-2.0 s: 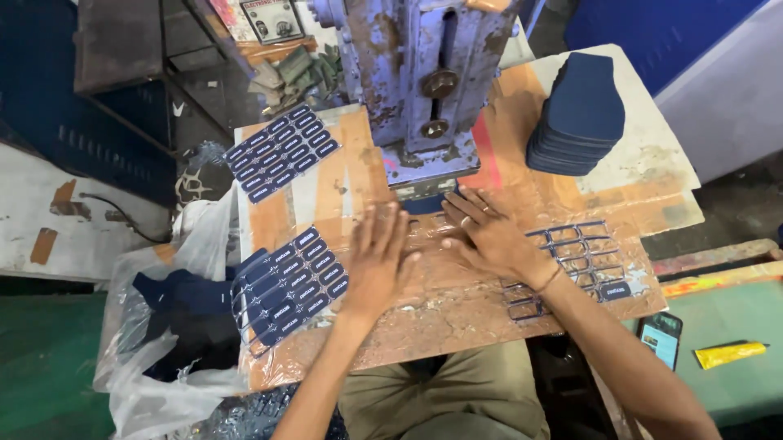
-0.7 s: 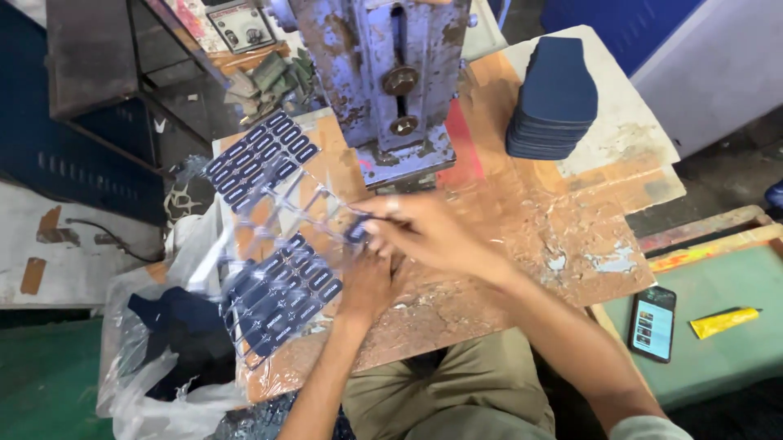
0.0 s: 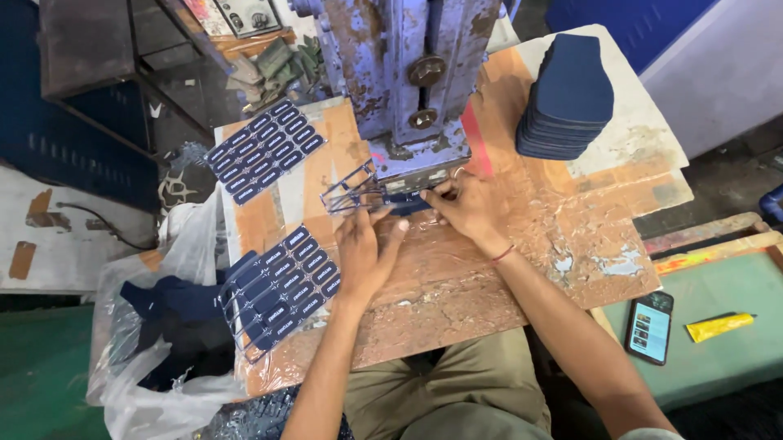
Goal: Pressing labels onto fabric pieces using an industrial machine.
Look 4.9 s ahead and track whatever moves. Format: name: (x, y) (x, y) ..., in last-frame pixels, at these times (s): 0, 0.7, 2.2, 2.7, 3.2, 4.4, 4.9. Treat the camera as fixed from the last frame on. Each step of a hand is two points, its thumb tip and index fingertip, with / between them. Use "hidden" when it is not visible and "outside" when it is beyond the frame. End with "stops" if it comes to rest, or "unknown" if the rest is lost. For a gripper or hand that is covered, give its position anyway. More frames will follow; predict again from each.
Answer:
nearly empty label sheet: (373, 187) (366, 189) (370, 186) (363, 183) (363, 183) (359, 170) (381, 248)
half-used navy label sheet: (281, 290) (281, 290) (281, 290) (278, 298) (399, 291) (549, 229) (558, 240)
navy fabric piece: (258, 299) (258, 299) (258, 299) (252, 301) (385, 255) hidden hidden
navy fabric piece: (412, 203) (412, 203) (412, 203) (412, 203) (412, 203) (412, 203) (423, 258)
left hand: (408, 228)/(377, 203) (393, 208)/(369, 201) (396, 209)/(378, 205) (262, 278)/(218, 251) (390, 261)/(371, 227) (386, 209)/(358, 167) (376, 301)/(387, 273)
right hand: (423, 195)/(431, 201) (436, 220)/(440, 205) (429, 233)/(434, 196) (481, 285)/(482, 255) (439, 270)/(427, 254) (590, 226)/(600, 215) (573, 124)/(581, 89)

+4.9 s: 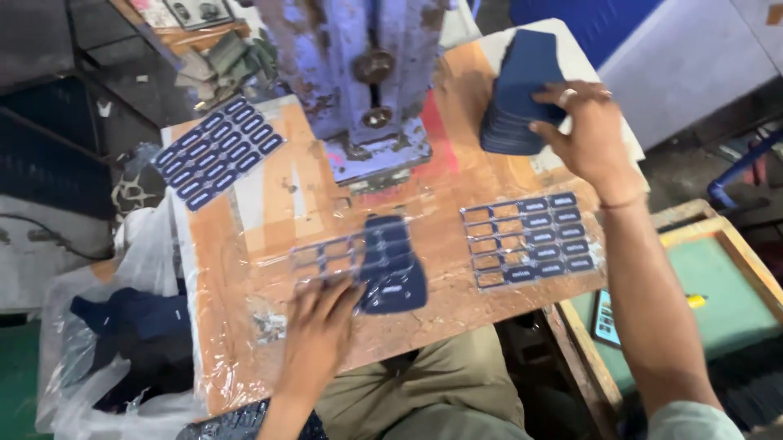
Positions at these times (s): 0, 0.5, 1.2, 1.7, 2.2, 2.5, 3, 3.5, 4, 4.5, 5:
nearly empty label sheet: (349, 257) (223, 272) (226, 279) (226, 279) (226, 279) (226, 279) (226, 279) (226, 279) (226, 279) (226, 279) (309, 316)
half-used navy label sheet: (529, 241) (529, 241) (529, 241) (586, 267) (384, 267) (384, 256) (384, 191) (392, 188) (393, 184) (387, 182) (387, 182)
navy fabric piece: (391, 266) (251, 264) (253, 261) (253, 261) (253, 261) (253, 261) (253, 261) (253, 261) (253, 261) (253, 261) (339, 281)
navy fabric piece: (530, 76) (413, 254) (381, 200) (383, 204) (381, 200) (380, 198) (383, 204) (384, 205) (385, 202) (379, 201) (379, 201)
left hand: (346, 311)/(356, 282) (248, 333)/(219, 299) (387, 251)/(371, 215) (387, 252)/(370, 218) (377, 262)/(368, 215) (381, 259)/(369, 214) (388, 251)/(364, 214) (392, 247)/(364, 209) (393, 247)/(365, 208) (336, 248)/(320, 218) (319, 265)/(292, 239)
right hand: (537, 127)/(544, 93) (460, 308)/(457, 279) (405, 254)/(403, 216) (578, 282)/(594, 258) (432, 263)/(431, 225) (429, 254)/(428, 222) (435, 163)/(436, 151) (434, 157)/(432, 140) (431, 157)/(430, 139) (436, 176)/(443, 150) (395, 284)/(389, 262)

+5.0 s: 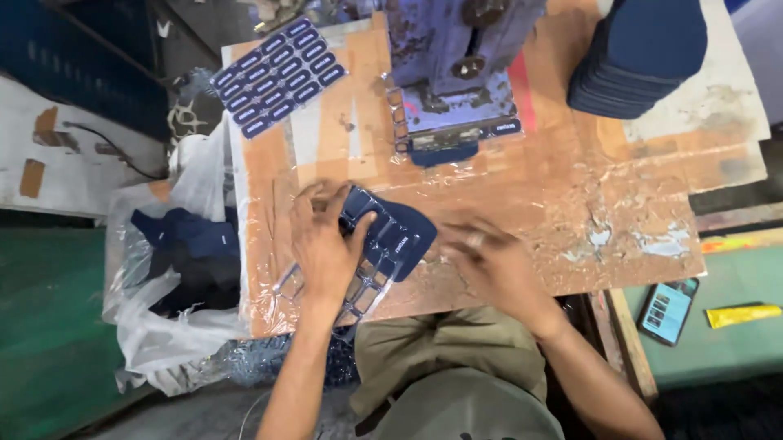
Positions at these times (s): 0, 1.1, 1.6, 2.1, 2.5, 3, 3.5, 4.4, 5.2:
half-used navy label sheet: (455, 132) (455, 132) (455, 132) (455, 132) (455, 132) (455, 132) (400, 164) (282, 218) (282, 218)
full navy label sheet: (276, 77) (276, 77) (276, 77) (275, 72) (293, 90) (590, 217) (623, 214) (623, 214) (670, 230)
navy fabric piece: (389, 232) (380, 215) hidden hidden hidden hidden hidden hidden hidden
navy fabric piece: (443, 154) (443, 154) (443, 154) (443, 154) (443, 154) (443, 154) (384, 170) (269, 232) (269, 232)
navy fabric piece: (656, 31) (656, 31) (656, 31) (656, 31) (656, 31) (656, 31) (659, 23) (448, 150) (448, 154)
left hand: (369, 212)/(345, 181) (448, 248)/(443, 231) (293, 142)/(253, 105) (300, 116)/(288, 93) (304, 139)/(310, 128) (407, 180)/(376, 139) (386, 199)/(345, 134) (439, 203)/(423, 159) (443, 207)/(429, 167)
right hand: (450, 244)/(446, 220) (392, 436)/(391, 429) (497, 263)/(496, 250) (502, 244)/(504, 236) (502, 246)/(502, 232) (620, 212)/(639, 197) (646, 87)/(665, 46) (459, 206)/(464, 158) (700, 245)/(703, 240)

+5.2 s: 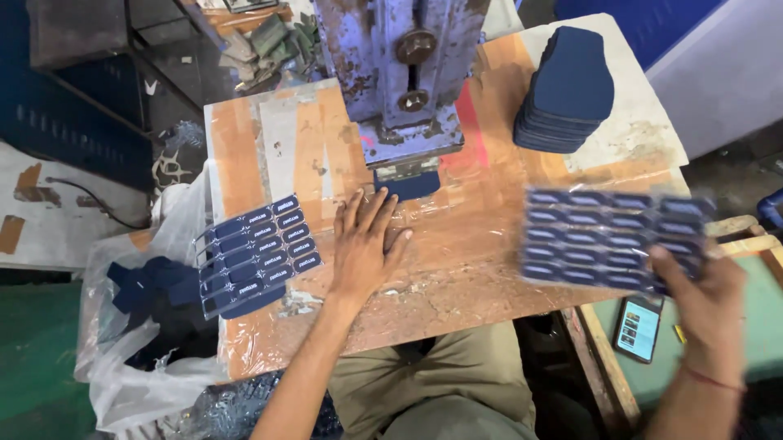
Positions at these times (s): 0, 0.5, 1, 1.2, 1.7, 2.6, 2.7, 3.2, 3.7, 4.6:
half-used navy label sheet: (257, 254) (257, 254) (257, 254) (257, 254) (257, 254) (387, 274) (391, 272) (509, 299) (519, 233) (553, 229)
full navy label sheet: (614, 241) (449, 198) (450, 195) (449, 195) (451, 198) (458, 193) (458, 193) (458, 193) (458, 193) (332, 270)
navy fabric piece: (245, 269) (245, 269) (245, 269) (245, 269) (245, 269) (380, 256) (384, 277) (364, 254) hidden hidden
navy fabric piece: (409, 186) (393, 187) (388, 186) (388, 189) (390, 193) (389, 189) (389, 189) (389, 189) (389, 189) (255, 239)
navy fabric piece: (573, 75) (573, 75) (573, 75) (573, 75) (573, 75) (573, 75) (573, 75) (573, 75) (573, 75) (594, 58)
left hand: (409, 234)/(392, 199) (406, 232)/(389, 196) (418, 242)/(395, 198) (417, 241)/(396, 197) (418, 244)/(396, 199) (372, 240)/(337, 212) (372, 240)/(368, 224) (409, 273)/(404, 255) (305, 236)/(280, 211) (271, 269)/(261, 256)
right hand: (642, 253)/(645, 248) (488, 195)/(493, 188) (490, 190)/(494, 185) (489, 188)/(494, 180) (492, 188)/(495, 178) (425, 260)/(427, 246) (425, 255)/(417, 239) (525, 297)/(518, 281) (566, 239)/(576, 217) (608, 110)/(620, 97)

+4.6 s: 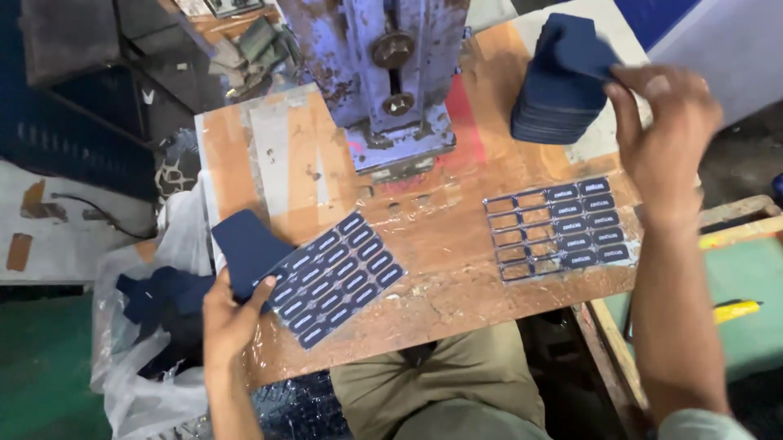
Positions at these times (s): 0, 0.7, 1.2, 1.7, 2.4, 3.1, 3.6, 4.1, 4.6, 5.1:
half-used navy label sheet: (557, 229) (557, 229) (593, 238) (398, 242) (396, 214) (395, 211) stops
full navy label sheet: (330, 279) (273, 288) (273, 288) (273, 288) (273, 288) (273, 288) (281, 317) (420, 276) (503, 269) (534, 230)
navy fabric piece: (251, 251) (213, 266) (213, 266) (213, 266) (213, 266) (213, 266) (193, 317) (358, 237) (350, 254) hidden
navy fabric piece: (585, 53) (399, 187) (399, 189) (399, 186) (395, 194) (389, 191) stops
left hand: (269, 280)/(258, 268) (401, 236)/(385, 198) (404, 239)/(386, 202) (398, 248)/(386, 210) (390, 242)/(382, 206) (374, 253)/(365, 217) (242, 342)/(215, 312) (371, 243)/(371, 241) (352, 252)/(346, 242) (242, 256)/(192, 250)
right hand: (604, 105)/(615, 91) (412, 236)/(414, 196) (643, 240)/(658, 243) (455, 230)/(450, 215) (450, 207)/(447, 179) (458, 216)/(455, 188) (460, 294)/(462, 248) (446, 250)/(450, 243) (537, 246)/(537, 239) (580, 212)/(591, 197)

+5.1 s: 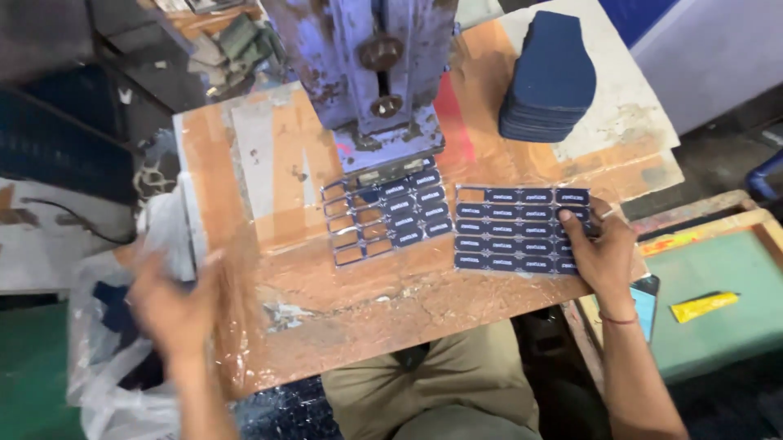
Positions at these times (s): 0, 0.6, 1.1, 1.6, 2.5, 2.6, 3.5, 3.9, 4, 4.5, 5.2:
half-used navy label sheet: (387, 213) (345, 239) (253, 302) (245, 310) (245, 310) (245, 310) (245, 310) (245, 310) (245, 310) (225, 330) (369, 368)
full navy label sheet: (522, 230) (554, 235) (554, 235) (554, 235) (452, 226) (441, 193) (432, 180) (433, 179) (434, 180) (441, 179) (441, 179)
navy fabric piece: (379, 192) (313, 179) (224, 250) (219, 253) (219, 253) (219, 253) (219, 253) (219, 253) (219, 253) (158, 303) (376, 244)
navy fabric piece: (554, 61) (556, 60) (424, 230) (388, 185) (391, 182) (381, 190) (373, 192) stops
left hand: (226, 257)/(173, 251) (333, 214)/(304, 170) (247, 280)/(179, 248) (391, 235)/(375, 199) (386, 234)/(375, 200) (373, 229)/(372, 200) (398, 235)/(377, 198) (399, 237)/(380, 200) (398, 240)/(379, 200) (215, 320)/(188, 307) (382, 243)/(376, 238)
right hand: (567, 212)/(578, 197) (563, 116)/(580, 73) (463, 290)/(457, 255) (413, 227)/(410, 195) (509, 227)/(509, 216) (484, 194)/(486, 183) (475, 173)/(478, 162) (477, 174)/(481, 161) (478, 177)/(482, 160) (497, 266)/(499, 240) (404, 397)/(405, 393)

